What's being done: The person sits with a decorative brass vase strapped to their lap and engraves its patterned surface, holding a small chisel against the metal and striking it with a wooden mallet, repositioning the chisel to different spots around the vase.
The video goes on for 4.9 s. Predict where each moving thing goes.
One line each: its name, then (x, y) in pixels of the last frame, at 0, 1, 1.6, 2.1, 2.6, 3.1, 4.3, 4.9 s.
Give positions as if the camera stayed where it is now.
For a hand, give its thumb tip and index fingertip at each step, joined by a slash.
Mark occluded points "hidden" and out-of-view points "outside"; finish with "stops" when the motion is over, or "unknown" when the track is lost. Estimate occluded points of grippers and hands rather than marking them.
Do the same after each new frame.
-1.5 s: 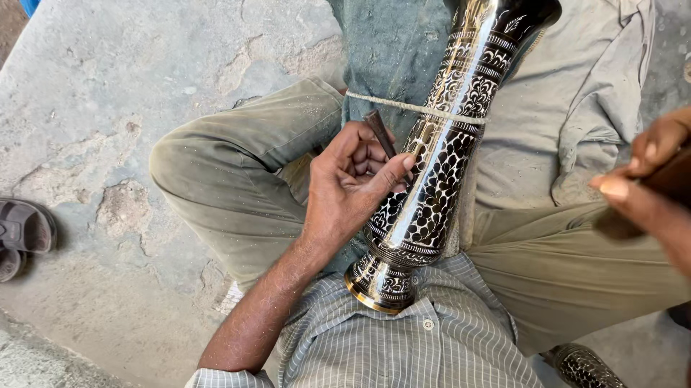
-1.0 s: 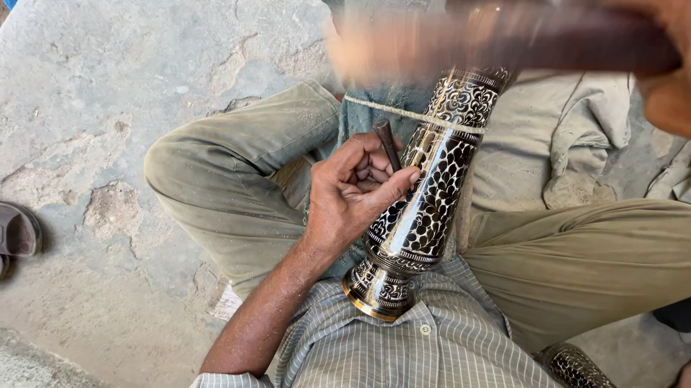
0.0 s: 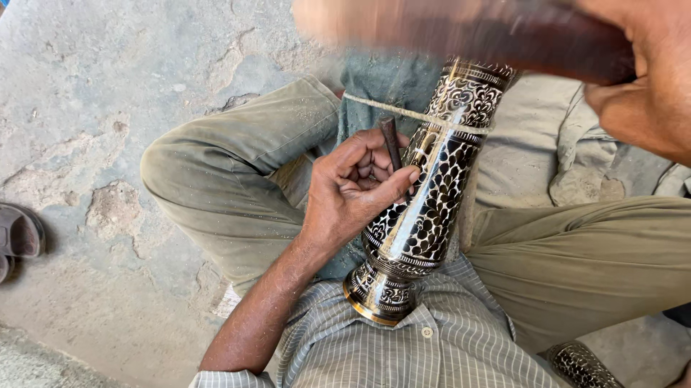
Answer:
small metal chisel: (393, 147) (416, 164) (419, 197) (352, 147) (344, 150) (351, 158) (354, 151) (361, 148)
wooden mallet stick: (470, 30) (627, 196) (568, 216) (610, 241) (466, 42) (460, 98) (488, 57) (487, 88)
left hand: (409, 174)/(401, 143) (409, 194)/(418, 158) (405, 216)/(436, 187) (366, 171)/(352, 161) (363, 173)/(350, 159) (367, 175)/(351, 162) (368, 173)/(358, 154) (377, 172)/(368, 148)
right hand: (590, 78)/(526, 42) (575, 140)/(593, 117) (568, 256)/(581, 240) (586, 205)/(604, 198) (519, 92)/(533, 74) (513, 96)/(510, 73) (519, 92)/(489, 78) (531, 96)/(524, 76)

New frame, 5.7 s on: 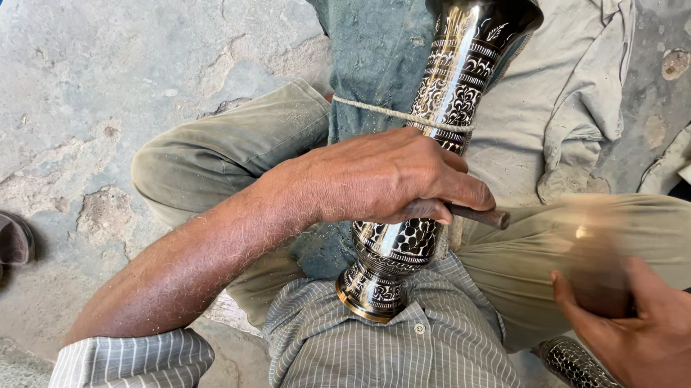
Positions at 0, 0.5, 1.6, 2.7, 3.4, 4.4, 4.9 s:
small metal chisel: (470, 212) (475, 207) (412, 135) (418, 136) (424, 135) (435, 135) (423, 110)
wooden mallet stick: (594, 257) (559, 240) (543, 36) (533, 72) (536, 96) (547, 71) (601, 53)
left hand: (451, 231)/(509, 214) (453, 224)/(504, 201) (425, 162)/(410, 120) (427, 163)/(418, 118) (432, 164)/(426, 122) (447, 166)/(437, 124) (443, 140)/(421, 122)
right hand: (565, 288)/(582, 274) (561, 277)/(580, 265) (604, 105)/(613, 64) (604, 125)/(590, 90) (606, 122)/(591, 90) (613, 108)/(602, 82) (632, 98)/(625, 73)

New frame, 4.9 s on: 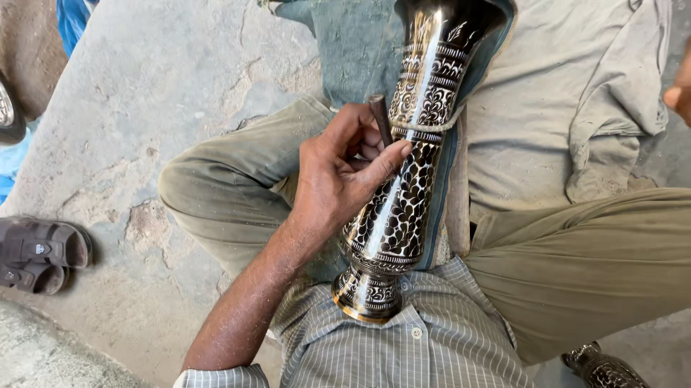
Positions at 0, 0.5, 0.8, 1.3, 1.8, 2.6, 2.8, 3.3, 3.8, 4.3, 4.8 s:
small metal chisel: (383, 124) (395, 128) (398, 128) (401, 124) (406, 125) (411, 128) (403, 127) (420, 124) (409, 136) (416, 133) (416, 149)
wooden mallet stick: (577, 54) (642, 25) (537, 78) (526, 62) (604, 33) (547, 75) (547, 71) (547, 62) (590, 46) (639, 27) outside
left hand: (404, 150)/(383, 135) (412, 156)/(395, 110) (413, 153)/(398, 111) (416, 151)/(404, 108) (417, 150)/(408, 109) (421, 153)/(410, 117) (419, 150)/(402, 120) (430, 154)/(417, 116) (424, 163)/(412, 115) (426, 166)/(415, 129) (427, 176)/(415, 136)
right hand: (615, 95)/(608, 70) (613, 84)/(606, 63) (611, 79)/(606, 60) (632, 88)/(602, 70) (642, 105)/(609, 77) (644, 105)/(611, 76) (643, 104)/(610, 74) (642, 102)/(607, 72) (643, 102)/(609, 71) (656, 94)/(617, 62) (660, 104)/(625, 70)

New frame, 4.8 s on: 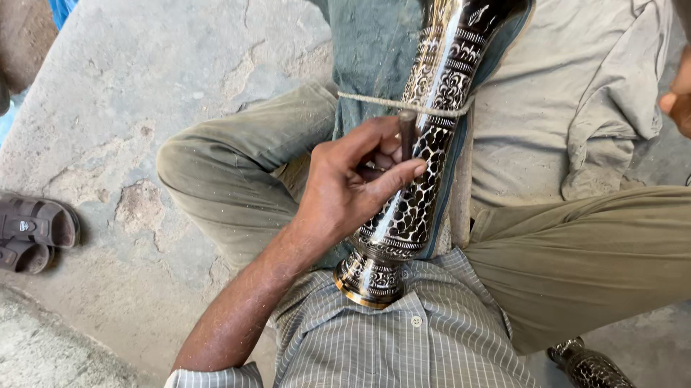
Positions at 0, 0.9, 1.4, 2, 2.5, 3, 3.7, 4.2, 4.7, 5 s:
small metal chisel: (407, 141) (409, 135) (407, 134) (393, 135) (387, 137) (386, 134) (392, 137) (381, 147) (369, 152) (382, 147)
wooden mallet stick: (683, 15) (658, 44) (611, 40) (516, 53) (628, 48) (495, 55) (509, 76) (542, 58) (582, 37) (529, 36)
left hand: (417, 169)/(407, 129) (419, 167)/(408, 117) (417, 166)/(407, 117) (406, 164)/(393, 119) (402, 163)/(387, 119) (402, 162)/(387, 117) (405, 161)/(389, 124) (403, 166)/(378, 149) (398, 163)/(369, 159) (401, 163)/(380, 148)
right hand: (644, 110)/(612, 76) (632, 133)/(601, 98) (627, 122)/(596, 84) (604, 121)/(575, 78) (589, 113)/(572, 78) (600, 115)/(565, 69) (610, 116)/(570, 68) (622, 119)/(583, 69) (617, 128)/(575, 75) (607, 114)/(559, 61)

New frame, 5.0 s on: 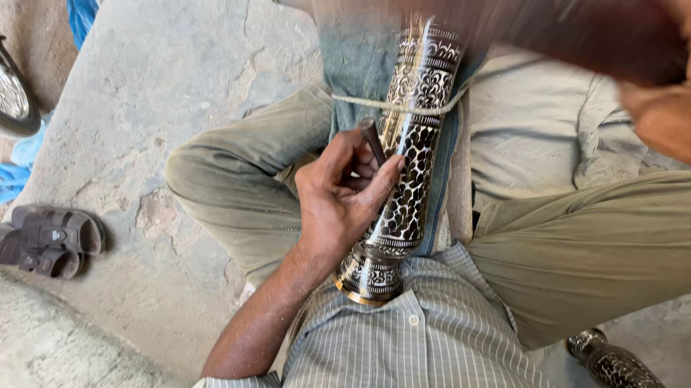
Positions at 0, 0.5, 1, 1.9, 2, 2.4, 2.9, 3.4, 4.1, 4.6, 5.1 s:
small metal chisel: (377, 147) (383, 142) (326, 159) (340, 178) (340, 177) (320, 168) (402, 157) (417, 158) (412, 155) (411, 154) (408, 149)
wooden mallet stick: (518, 27) (675, 82) (602, 115) (498, 172) (495, 172) (486, 178) (592, 238) (616, 111) (631, 121) (626, 100) (635, 76)
left hand: (397, 161)/(375, 148) (401, 163)/(381, 146) (345, 166)/(335, 150) (361, 181)/(351, 169) (358, 180)/(350, 167) (338, 167)/(329, 157) (401, 192)/(410, 141) (414, 191)/(422, 140) (411, 187)/(413, 135) (411, 185)/(411, 133) (408, 183)/(409, 131)
right hand: (604, 100)/(550, 50) (592, 87)/(568, 36) (529, 214)/(542, 179) (467, 210)/(467, 185) (464, 211)/(463, 186) (458, 219)/(458, 192) (553, 241)/(570, 207) (580, 198)/(579, 171) (583, 159)/(577, 161) (568, 166)/(564, 131) (600, 141)/(607, 123)

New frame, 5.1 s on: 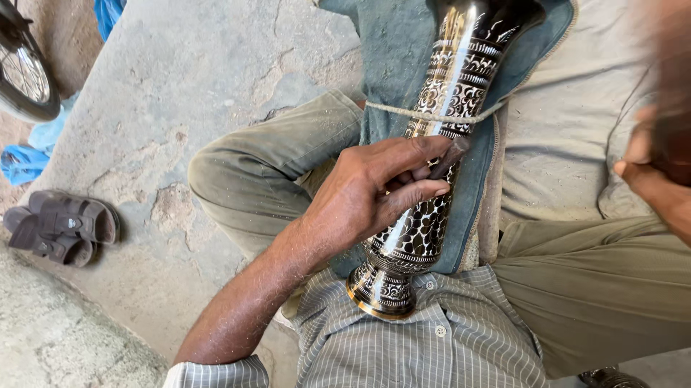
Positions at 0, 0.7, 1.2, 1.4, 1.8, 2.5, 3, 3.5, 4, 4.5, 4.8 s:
small metal chisel: (446, 161) (438, 162) (436, 160) (430, 164) (428, 144) (427, 146) (424, 143) (419, 142) (415, 142) (406, 142) (396, 140)
wooden mallet stick: (672, 97) (567, 128) (572, 111) (572, 115) (683, 96) (587, 110) (603, 78) (571, 105) (570, 92) (623, 54) (593, 51)
left hand: (443, 195)/(448, 143) (437, 193)/(436, 138) (433, 191)/(433, 136) (434, 186)/(431, 138) (432, 180)/(428, 136) (431, 178)/(429, 127) (429, 176)/(423, 124) (425, 175)/(422, 122) (421, 175)/(418, 122) (413, 175)/(408, 132) (409, 171)/(400, 132)
right hand: (629, 160)/(638, 142) (607, 154)/(614, 149) (613, 146)/(622, 147) (623, 152)/(634, 157) (634, 148)/(648, 140) (639, 135)/(654, 125) (636, 132)/(652, 120) (634, 133)/(650, 119) (634, 135)/(650, 121) (631, 138)/(648, 123) (623, 120)/(640, 104)

